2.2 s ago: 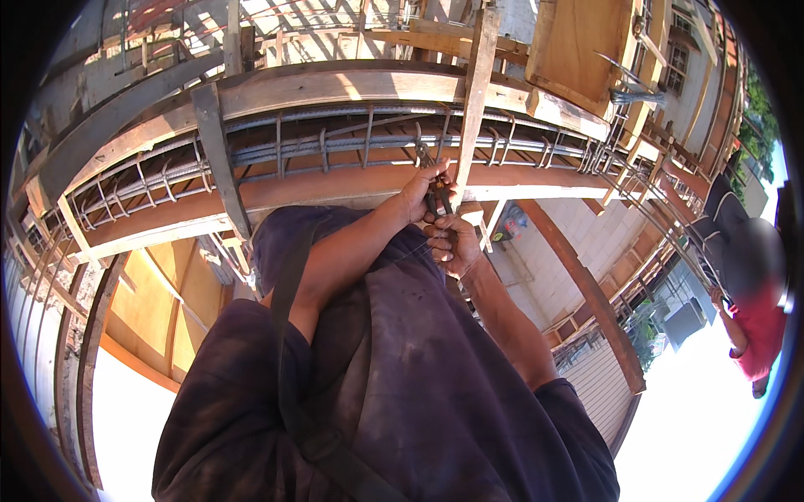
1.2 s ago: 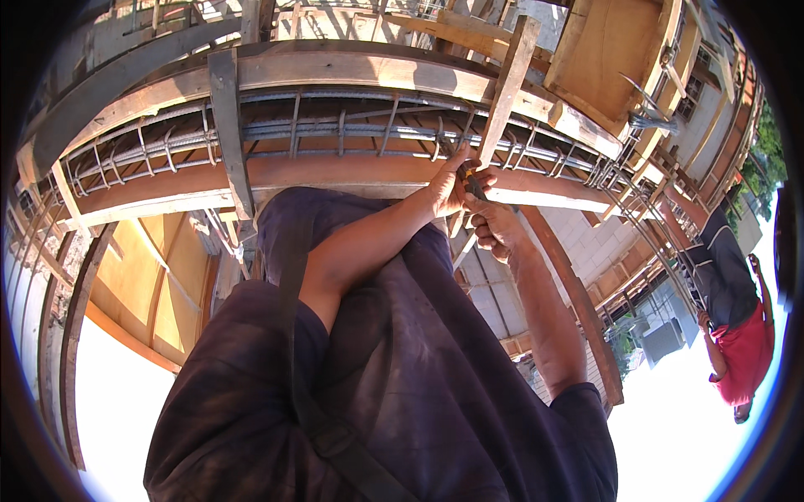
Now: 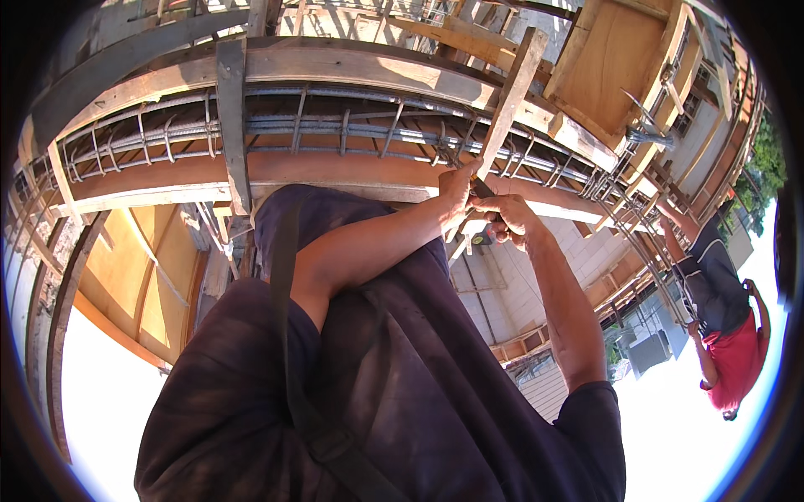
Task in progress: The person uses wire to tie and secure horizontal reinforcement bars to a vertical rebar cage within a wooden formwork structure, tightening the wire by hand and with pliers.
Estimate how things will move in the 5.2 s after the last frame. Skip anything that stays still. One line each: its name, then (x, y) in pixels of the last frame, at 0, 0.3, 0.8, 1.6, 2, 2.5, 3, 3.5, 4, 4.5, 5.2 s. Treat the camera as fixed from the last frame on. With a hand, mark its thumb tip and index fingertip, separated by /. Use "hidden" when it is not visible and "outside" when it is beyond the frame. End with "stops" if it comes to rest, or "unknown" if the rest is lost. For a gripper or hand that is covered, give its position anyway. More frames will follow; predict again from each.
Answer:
black pliers with yellow-trimmed handles: (481, 191) (477, 194) (487, 189) (484, 190) (485, 191) (480, 195) (469, 200) (465, 207) (465, 192) (455, 178) (392, 162)
left hand: (479, 158)/(481, 173) (479, 155)/(475, 167) (482, 147)/(486, 162) (484, 154)/(482, 168) (480, 147)/(488, 169) (486, 152)/(482, 168) (476, 163)/(473, 169) (475, 163)/(470, 176) (485, 166)/(473, 178) (432, 132)/(428, 140) (409, 73)/(416, 97)
right hand: (478, 203)/(479, 210) (469, 204)/(468, 216) (484, 206)/(501, 191) (474, 223)/(501, 184) (478, 197)/(476, 204) (485, 215)/(497, 183) (456, 218)/(471, 212) (480, 200)/(454, 213) (460, 211)/(455, 204) (449, 214)/(460, 201) (390, 230)/(442, 173)

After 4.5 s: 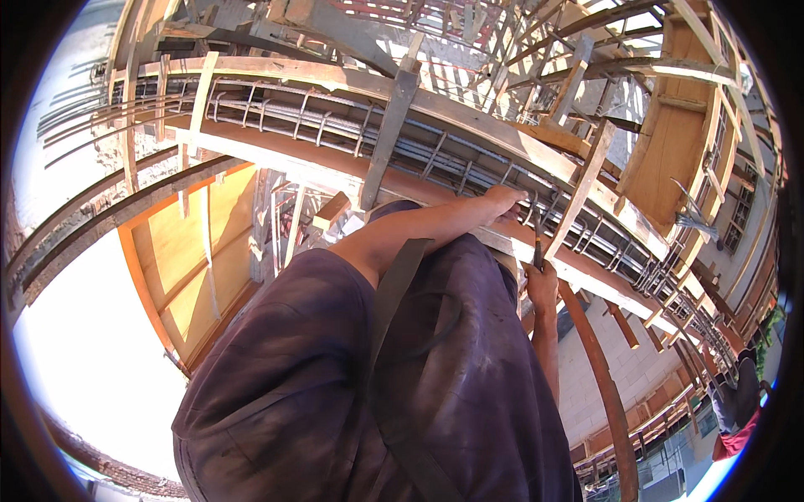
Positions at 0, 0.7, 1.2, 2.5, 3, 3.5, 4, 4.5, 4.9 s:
black pliers with yellow-trimmed handles: (538, 238) (510, 184) (582, 201) (649, 206) (622, 311) (600, 321) (571, 304) (559, 305) (584, 325)
thin piece of tie wire: hidden hidden hidden hidden hidden hidden hidden (585, 329) (583, 313)
left hand: (527, 194)/(522, 203) (530, 126)/(530, 146) (624, 175)/(607, 179) (725, 150)/(686, 168) (646, 319)/(659, 311) (612, 331)/(618, 323) (591, 342)/(610, 331) (578, 334)/(589, 326) (591, 316)/(577, 309)
right hand: (529, 268)/(538, 261) (499, 232)/(540, 205) (551, 225)/(524, 221) (559, 304)/(571, 293) (578, 309)/(609, 301) (565, 311)/(593, 309) (556, 301)/(575, 302) (531, 296)/(540, 294) (574, 321)/(572, 326)

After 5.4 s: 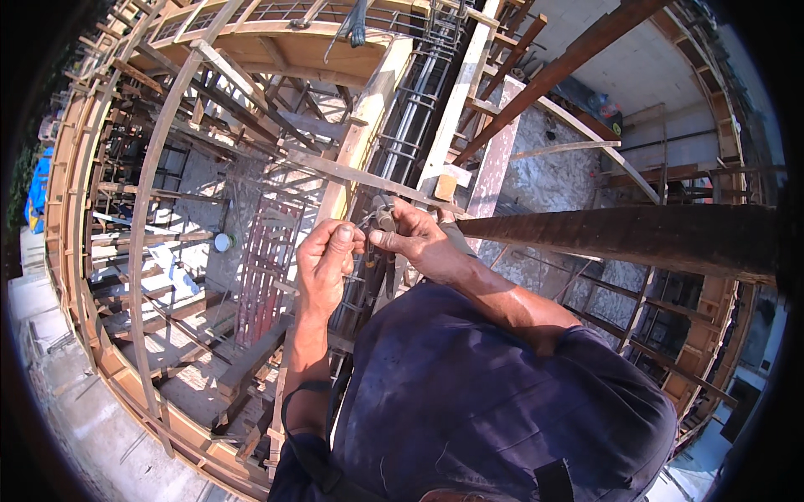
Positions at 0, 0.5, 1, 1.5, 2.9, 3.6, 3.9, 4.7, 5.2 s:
black pliers with yellow-trimmed handles: (386, 223) (473, 160) (446, 215) (478, 233) (394, 220) (459, 128) (460, 86) hidden hidden
thin piece of tie wire: (364, 222) (251, 205) (401, 207) (400, 309) (357, 240) (311, 147) (331, 146) hidden hidden
left hand: (345, 224)/(358, 235) (244, 214)/(259, 216) (395, 211)/(401, 219) (416, 287)/(416, 271) (346, 253)/(351, 237) (314, 152)/(314, 151) (333, 149)/(329, 150) (341, 154)/(335, 158) (360, 159)/(335, 159)
right hand: (375, 236)/(363, 217) (512, 122)/(501, 131) (408, 212)/(409, 198) (451, 212)/(453, 212) (366, 230)/(368, 228) (475, 90)/(474, 100) (499, 75)/(481, 75) (481, 43)/(485, 41) (477, 56)/(486, 50)

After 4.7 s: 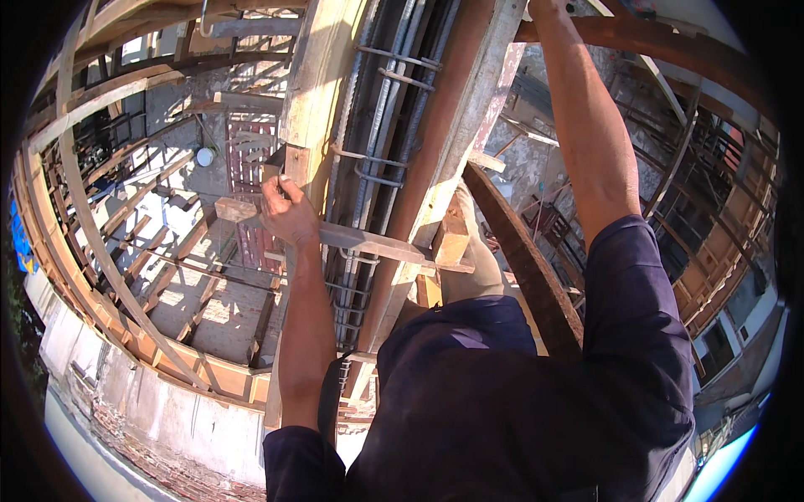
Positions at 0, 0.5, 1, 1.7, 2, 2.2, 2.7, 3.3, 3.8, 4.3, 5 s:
black pliers with yellow-trimmed handles: hidden hidden outside outside outside outside outside outside (490, 16) (484, 109) hidden
left hand: (286, 180)/(280, 181) (316, 177)/(280, 186) (322, 182)/(280, 190) (325, 185)/(285, 188) (328, 183)/(287, 188) (328, 184)/(287, 188) (326, 179)/(285, 184) (269, 175)/(261, 179) unknown
right hand: outside outside outside outside outside outside outside outside outside (453, 10)/(456, 34) (331, 162)/(337, 141)

